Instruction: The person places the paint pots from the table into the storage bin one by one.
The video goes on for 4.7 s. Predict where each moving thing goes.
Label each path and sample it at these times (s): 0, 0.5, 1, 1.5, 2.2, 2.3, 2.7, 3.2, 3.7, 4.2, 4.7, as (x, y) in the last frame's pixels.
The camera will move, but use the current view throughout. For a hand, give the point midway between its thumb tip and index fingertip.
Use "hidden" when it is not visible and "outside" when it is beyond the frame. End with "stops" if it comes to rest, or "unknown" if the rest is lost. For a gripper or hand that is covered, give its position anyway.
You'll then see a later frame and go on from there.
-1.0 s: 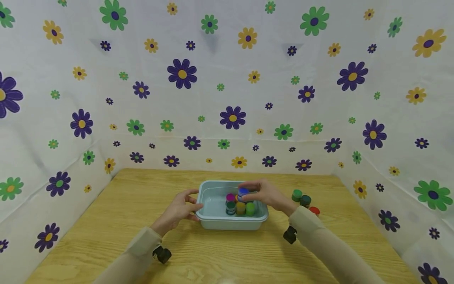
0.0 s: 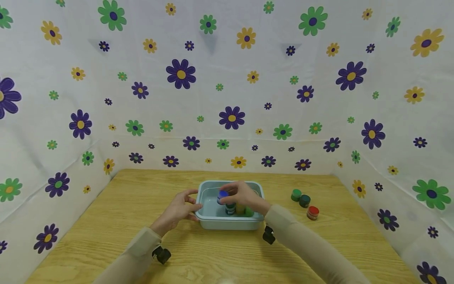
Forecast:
right hand: (221, 193) (219, 190) (219, 191) (219, 193) (219, 196) (219, 196) (220, 195) (229, 193) (250, 190) (284, 194) (311, 203)

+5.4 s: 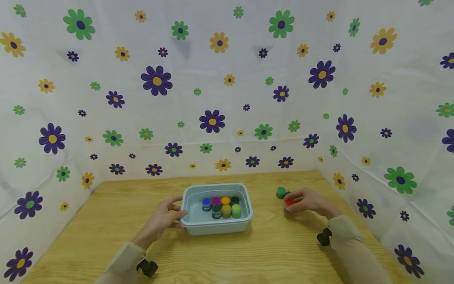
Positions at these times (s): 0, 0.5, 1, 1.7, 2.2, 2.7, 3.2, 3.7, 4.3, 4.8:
red-lidded paint pot: (289, 205) (261, 198) (224, 202) (206, 207) (207, 212) stops
right hand: (285, 202) (257, 194) (221, 199) (205, 204) (206, 209) (210, 204) (240, 186) (275, 184) (284, 191) (286, 197)

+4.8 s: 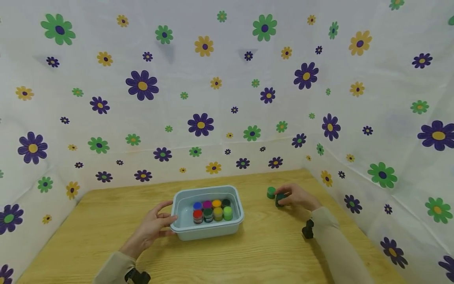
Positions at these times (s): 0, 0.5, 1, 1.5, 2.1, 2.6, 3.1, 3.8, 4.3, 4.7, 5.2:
dark teal paint pot: (279, 200) (259, 194) (222, 196) (206, 200) (198, 201) (187, 204) (189, 203) (187, 208) stops
right hand: (276, 196) (255, 190) (220, 192) (204, 197) (196, 197) (186, 200) (187, 200) (187, 205) (192, 202) (206, 197) (244, 183)

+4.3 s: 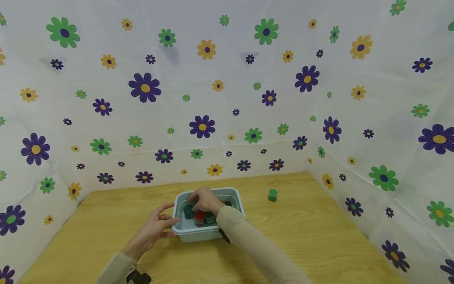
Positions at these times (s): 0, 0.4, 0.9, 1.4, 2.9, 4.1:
green-lidded paint pot: (272, 195) (272, 195) (272, 195) (272, 195) (262, 192) (199, 212)
right hand: (193, 204) (207, 199) (245, 185) (270, 186) (260, 188) (197, 209)

